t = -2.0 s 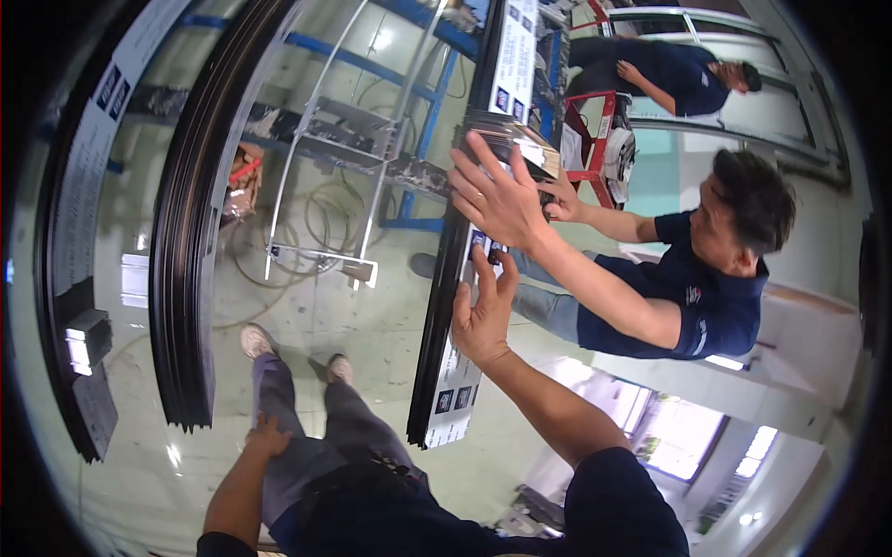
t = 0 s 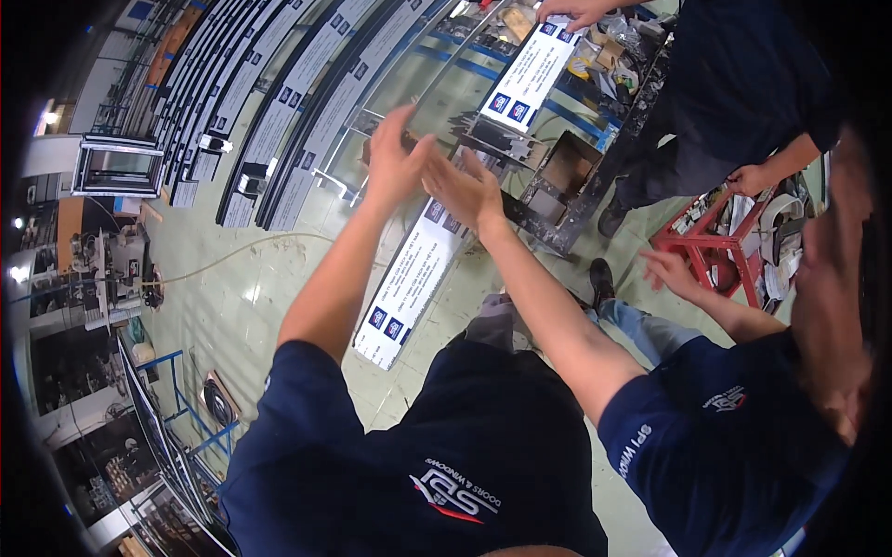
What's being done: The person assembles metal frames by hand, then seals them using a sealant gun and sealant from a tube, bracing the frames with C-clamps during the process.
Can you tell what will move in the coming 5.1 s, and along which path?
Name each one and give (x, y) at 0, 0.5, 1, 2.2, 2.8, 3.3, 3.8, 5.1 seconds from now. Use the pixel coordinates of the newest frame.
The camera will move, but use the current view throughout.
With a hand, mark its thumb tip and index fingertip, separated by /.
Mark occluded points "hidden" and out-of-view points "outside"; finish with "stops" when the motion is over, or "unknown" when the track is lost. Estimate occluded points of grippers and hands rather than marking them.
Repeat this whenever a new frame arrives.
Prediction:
left hand: (440, 132)/(420, 103) (467, 122)/(434, 134) (480, 137)/(457, 142) (413, 248)/(377, 245) (478, 130)/(440, 136) (481, 132)/(466, 141) (479, 126)/(474, 139) (462, 128)/(467, 135)
right hand: (481, 146)/(441, 140) (625, 342)/(617, 326) (626, 365)/(618, 360) (505, 167)/(511, 124) (529, 149)/(545, 141) (519, 174)/(529, 121) (519, 168)/(529, 129) (524, 166)/(533, 128)

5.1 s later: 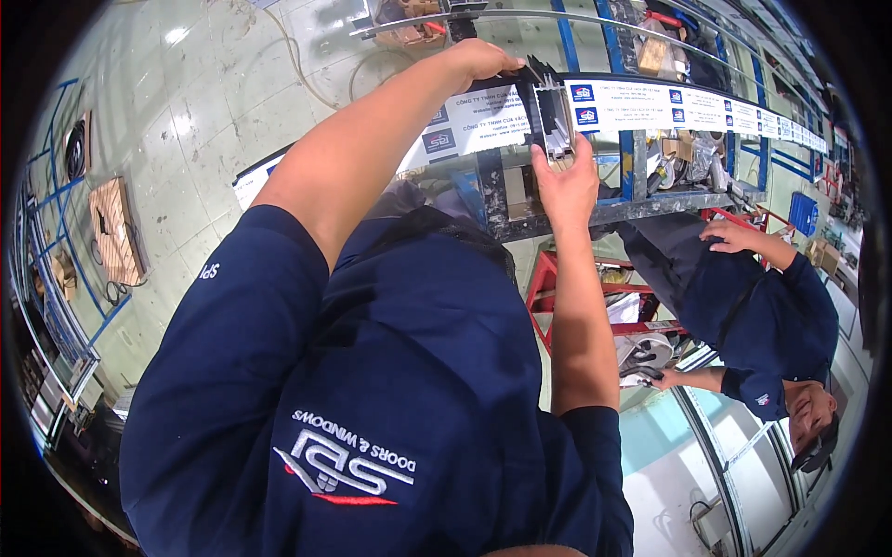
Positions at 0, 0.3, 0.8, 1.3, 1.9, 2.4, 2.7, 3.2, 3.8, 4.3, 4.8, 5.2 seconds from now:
short dark aluminium profile piece: (551, 111) (550, 111) (551, 111) (551, 113) (544, 111) (540, 109) (539, 111) (530, 109) stops
left hand: (520, 64)/(515, 70) (520, 63)/(514, 70) (523, 63)/(516, 70) (542, 85)/(515, 65) (534, 107)/(510, 66) (530, 103)/(507, 59) (529, 101)/(509, 60) (517, 93)/(511, 71) (508, 96)/(496, 77) stops
right hand: (535, 149)/(575, 133) (535, 149)/(575, 133) (535, 147)/(574, 132) (535, 147)/(572, 133) (531, 147)/(572, 130) (532, 144)/(569, 132) (530, 142)/(566, 131) (525, 141)/(559, 129) stops

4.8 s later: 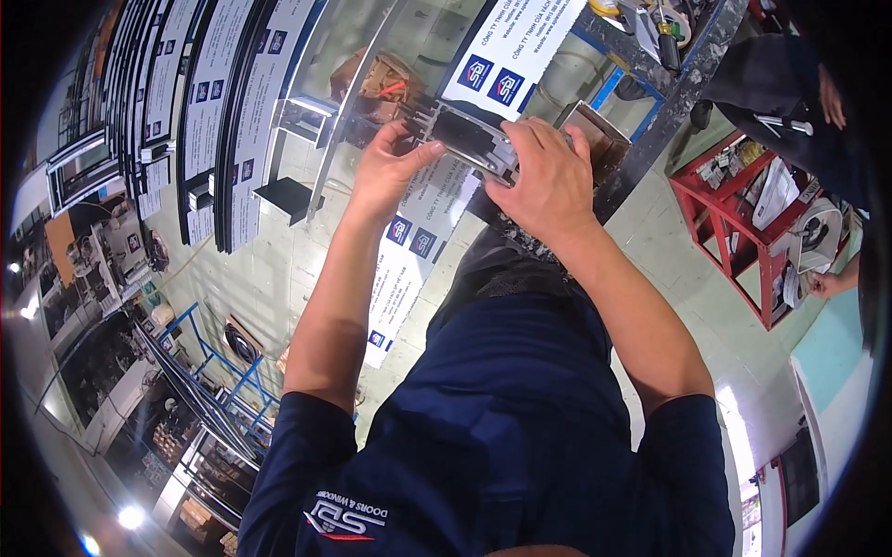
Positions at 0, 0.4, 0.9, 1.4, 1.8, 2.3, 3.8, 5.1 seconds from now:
short dark aluminium profile piece: (464, 136) (466, 137) (473, 131) (475, 131) (490, 123) (498, 120) (458, 97) (503, 126)
small glue-stained plastic pad: hidden hidden (607, 116) (607, 116) (607, 116) (576, 201) (470, 133) (478, 117)
whitish glue-stained plastic pad: hidden hidden hidden hidden hidden hidden (633, 149) (635, 99)
left hand: (441, 145)/(424, 128) (443, 145)/(426, 128) (447, 140)/(426, 120) (453, 136)/(432, 112) (455, 131)/(431, 107) (461, 129)/(429, 101) (448, 101)/(425, 84) (447, 131)/(390, 123)
right hand: (496, 173)/(508, 128) (495, 173)/(508, 126) (499, 170)/(516, 122) (505, 170)/(534, 123) (551, 243)/(579, 180) (604, 215)/(565, 148) (475, 154)/(476, 114) (566, 92)/(563, 84)

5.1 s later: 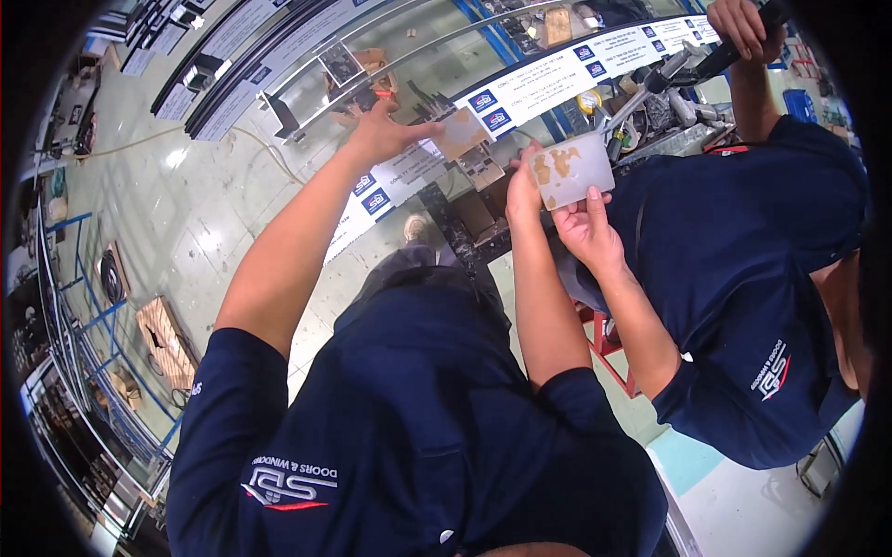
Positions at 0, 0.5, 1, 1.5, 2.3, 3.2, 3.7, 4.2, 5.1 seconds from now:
short dark aluminium profile piece: (471, 149) (453, 146) (463, 142) (466, 143) (461, 148) (458, 158) (442, 164) (429, 163) (425, 164)
small glue-stained plastic pad: (459, 134) (449, 133) (455, 130) (459, 129) (452, 133) (450, 145) (435, 146) (421, 146) (417, 146)
whitish glue-stained plastic pad: (571, 170) (519, 149) (573, 151) (509, 232) (523, 138) (498, 161) (477, 168) (470, 165) hidden
left hand: (436, 131)/(387, 109) (435, 132)/(382, 107) (438, 129)/(391, 101) (442, 126)/(398, 96) (437, 131)/(386, 102) (433, 141)/(390, 113) (418, 141)/(384, 112) (408, 140)/(377, 112) (405, 141)/(375, 114)
right hand: (522, 149)/(522, 144) (520, 187)/(511, 154) (562, 169)/(552, 169) (517, 251)/(513, 258) (532, 134)/(529, 125) (476, 168)/(470, 143) (464, 157)/(452, 156) (470, 167)/(457, 157) (376, 9)/outside

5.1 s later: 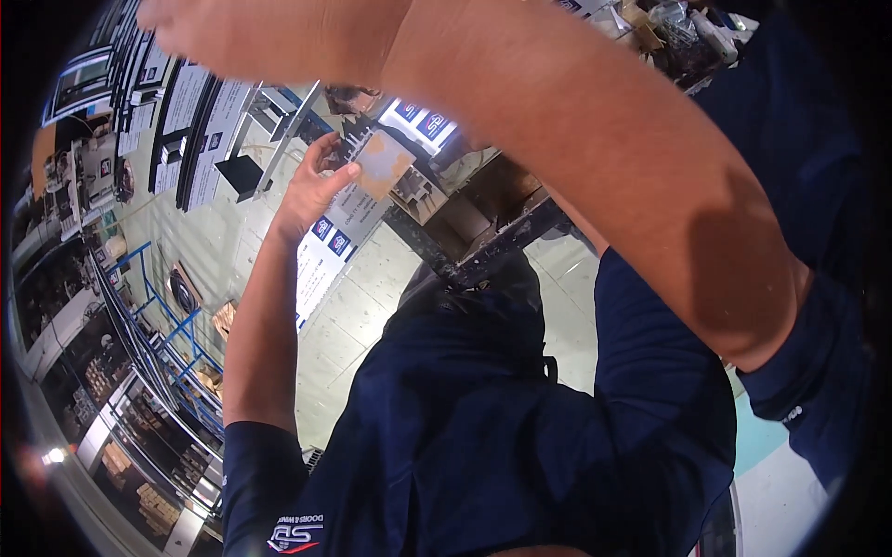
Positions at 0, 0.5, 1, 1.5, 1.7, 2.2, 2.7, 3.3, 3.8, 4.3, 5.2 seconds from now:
short dark aluminium profile piece: (397, 178) (412, 173) (429, 167) (435, 163) (438, 163) (441, 163) (415, 177) (417, 175) stops
small glue-stained plastic pad: (379, 163) (395, 160) (412, 158) (425, 149) (428, 148) (428, 147) (399, 159) (402, 155) stops
left hand: (358, 167)/(335, 135) (347, 177)/(342, 157) (381, 160)/(353, 123) (398, 154)/(355, 127) (399, 153)/(357, 122) (399, 150)/(361, 122) (404, 172)/(347, 131) (421, 182)/(376, 147) stops
right hand: (241, 67)/(207, 43) (265, 175)/(253, 170) (317, 165)/(290, 167) (361, 140)/(336, 141) (370, 131)/(347, 128) (368, 141)/(341, 155) (364, 168)/(340, 157) (364, 130)/(330, 136) (338, 159)/(309, 163) (340, 146)/(297, 166) (345, 147)/(310, 161)

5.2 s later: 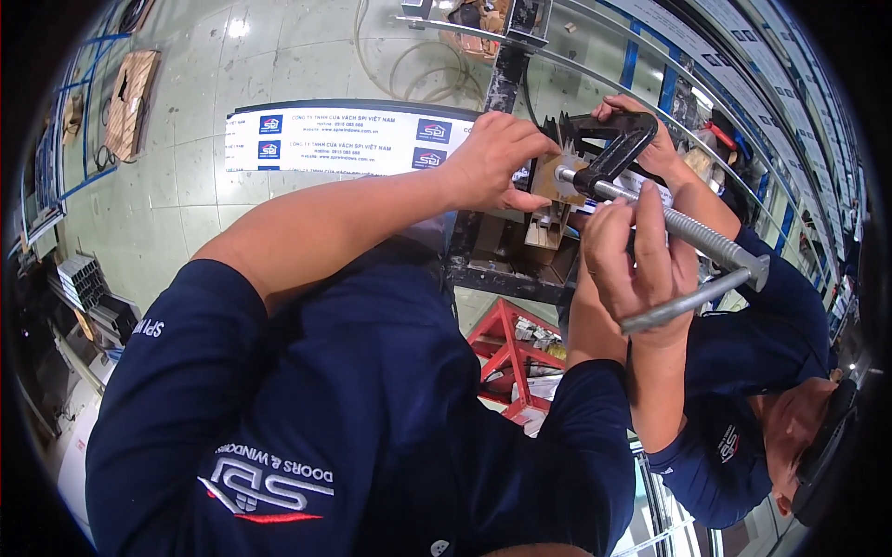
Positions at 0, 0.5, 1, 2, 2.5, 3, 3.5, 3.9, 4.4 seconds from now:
left hand: (540, 201)/(553, 152) (541, 202)/(554, 151) (524, 200)/(537, 158) (503, 147)/(527, 113) (489, 124)/(495, 120) (494, 140)/(503, 127) (474, 117)/(502, 91) (505, 148)/(519, 115) (494, 138)/(513, 100)
right hand: (632, 206)/(626, 188) (619, 216)/(615, 199) (614, 180)/(601, 165) (613, 68)/(618, 65) (606, 84)/(593, 67) (575, 81)/(583, 49) (584, 74)/(599, 73) (597, 79)/(611, 100) (600, 6)/outside

